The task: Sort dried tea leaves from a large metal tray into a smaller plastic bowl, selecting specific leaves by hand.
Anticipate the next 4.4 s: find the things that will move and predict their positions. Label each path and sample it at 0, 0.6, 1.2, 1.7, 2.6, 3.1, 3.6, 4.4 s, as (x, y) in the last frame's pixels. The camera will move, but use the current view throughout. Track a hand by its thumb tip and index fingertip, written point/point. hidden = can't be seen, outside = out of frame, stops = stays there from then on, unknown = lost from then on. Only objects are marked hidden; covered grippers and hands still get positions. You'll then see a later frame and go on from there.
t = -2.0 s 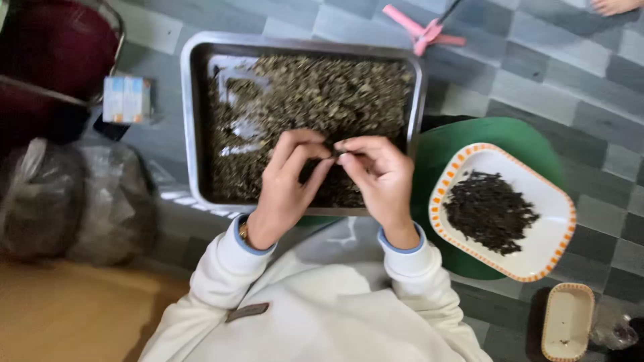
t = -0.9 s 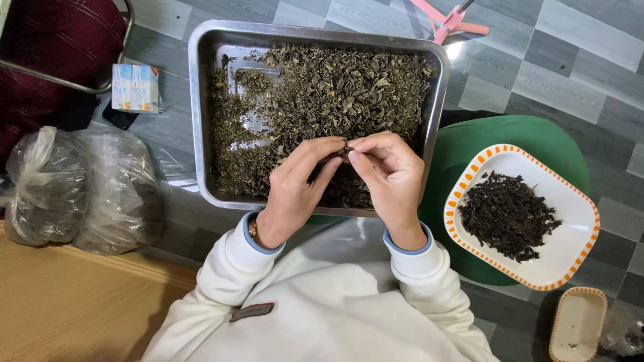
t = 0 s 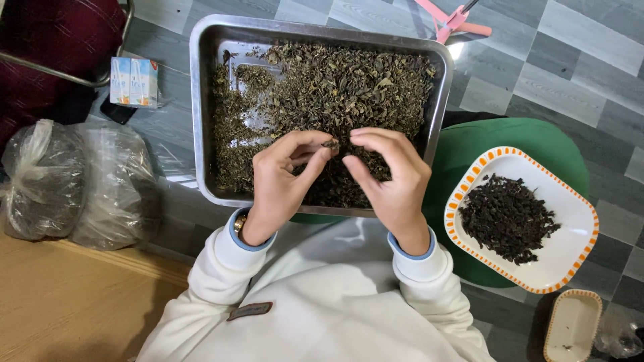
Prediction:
small dried tea leaf sprig: (331, 145) (334, 149) (325, 149) (351, 162) hidden hidden hidden hidden
left hand: (328, 150)/(328, 135) (320, 148)/(331, 140) (312, 146)/(322, 136) (343, 164)/(350, 150) (505, 212)/(518, 204) (481, 204)/(493, 204) (312, 137)/(296, 130) (323, 163)/(311, 108)
right hand: (348, 148)/(353, 139) (343, 147)/(344, 149) (364, 135)/(363, 130) (359, 161)/(360, 152) (538, 226)/(548, 222) (520, 216)/(526, 216) (370, 163)/(377, 150) (342, 147)/(341, 131)

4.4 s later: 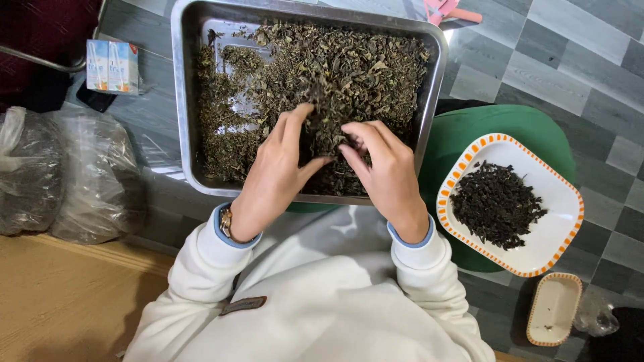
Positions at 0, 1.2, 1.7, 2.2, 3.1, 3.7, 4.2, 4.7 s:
left hand: (322, 161)/(312, 105) (328, 146)/(321, 105) (326, 147)/(323, 108) (327, 147)/(323, 114) (330, 149)/(325, 117) (321, 147)/(318, 118) (321, 145)/(320, 118) (319, 142)/(319, 126)
right hand: (342, 145)/(342, 128) (344, 141)/(348, 121) (350, 136)/(351, 120) (342, 145)/(341, 136) (352, 139)/(349, 138) (352, 143)/(352, 138) stops

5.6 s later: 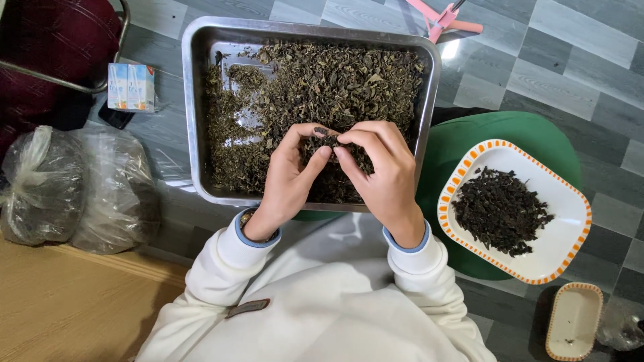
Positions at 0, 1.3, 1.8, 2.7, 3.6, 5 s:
left hand: (327, 147)/(329, 134) (333, 151)/(332, 143) (333, 150)/(338, 145) (308, 147)/(325, 117) (295, 152)/(310, 119) (330, 143)/(337, 131)
right hand: (338, 142)/(339, 141) (343, 146)/(343, 141) (351, 147)/(348, 147) (336, 143)/(332, 135) (353, 145)/(353, 141) (345, 140)/(343, 136)

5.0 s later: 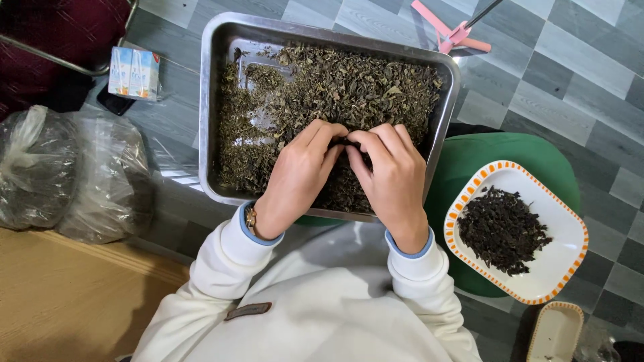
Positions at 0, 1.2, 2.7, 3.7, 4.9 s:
small dark tea leaf piece: hidden (347, 142) (346, 146) (355, 156) hidden
left hand: (337, 145)/(345, 134) (334, 147)/(346, 137) (342, 150)/(344, 138) (351, 161)/(351, 155) (325, 161)/(323, 151)
right hand: (352, 144)/(351, 139) (361, 149)/(355, 146) (362, 151)/(357, 148) (365, 159)/(363, 154) (393, 169)/(391, 171)

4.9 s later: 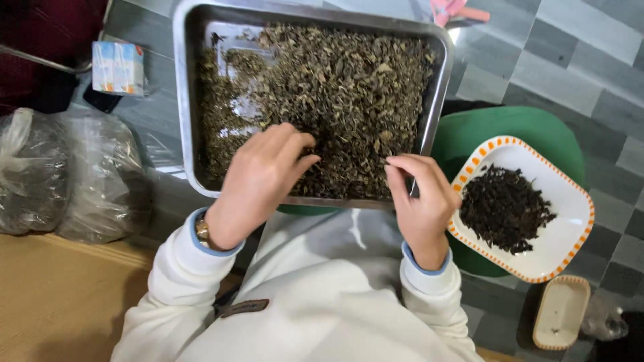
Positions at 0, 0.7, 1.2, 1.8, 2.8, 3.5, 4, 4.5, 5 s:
left hand: (314, 154)/(310, 142) (311, 156)/(307, 142) (300, 156)/(305, 147) (298, 154)/(298, 143) (322, 160)/(318, 149) (323, 160)/(316, 157) (298, 142)/(290, 111) (352, 164)/(378, 97) (315, 123)/(359, 106)
right hand: (389, 159)/(386, 161) (423, 205)/(436, 196) (369, 162)/(371, 159) (355, 147)/(357, 139) (373, 151)/(369, 157) (356, 160)/(354, 156) (541, 212)/(549, 199) (452, 214)/(466, 201) (456, 206)/(461, 199)

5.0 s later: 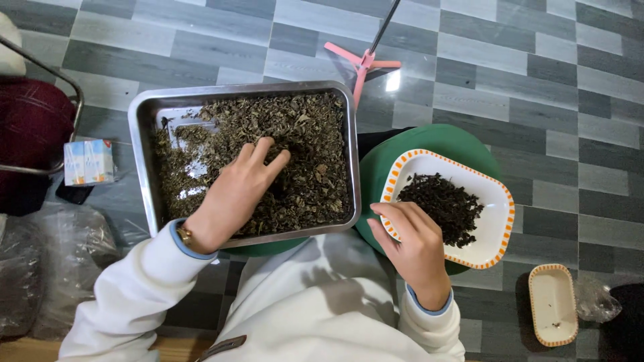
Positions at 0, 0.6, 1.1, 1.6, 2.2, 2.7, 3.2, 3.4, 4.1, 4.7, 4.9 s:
left hand: (252, 176)/(283, 154) (256, 158)/(277, 148) (303, 189)/(303, 125) (283, 169)/(294, 150) (279, 217)/(275, 174) (259, 202)/(243, 160) (244, 192)/(232, 157) (237, 186)/(231, 161) (253, 182)/(244, 179) (258, 185)/(246, 177) (251, 185)/(242, 182)
right hand: (370, 214)/(370, 207) (366, 215)/(365, 207) (360, 227)/(360, 212) (317, 217)/(317, 198) (293, 189)/(291, 163) (289, 179)/(287, 173) (275, 190)/(275, 173) (280, 182)/(279, 170) (257, 180)/(260, 172) (262, 179)/(257, 172) (264, 176)/(253, 174)

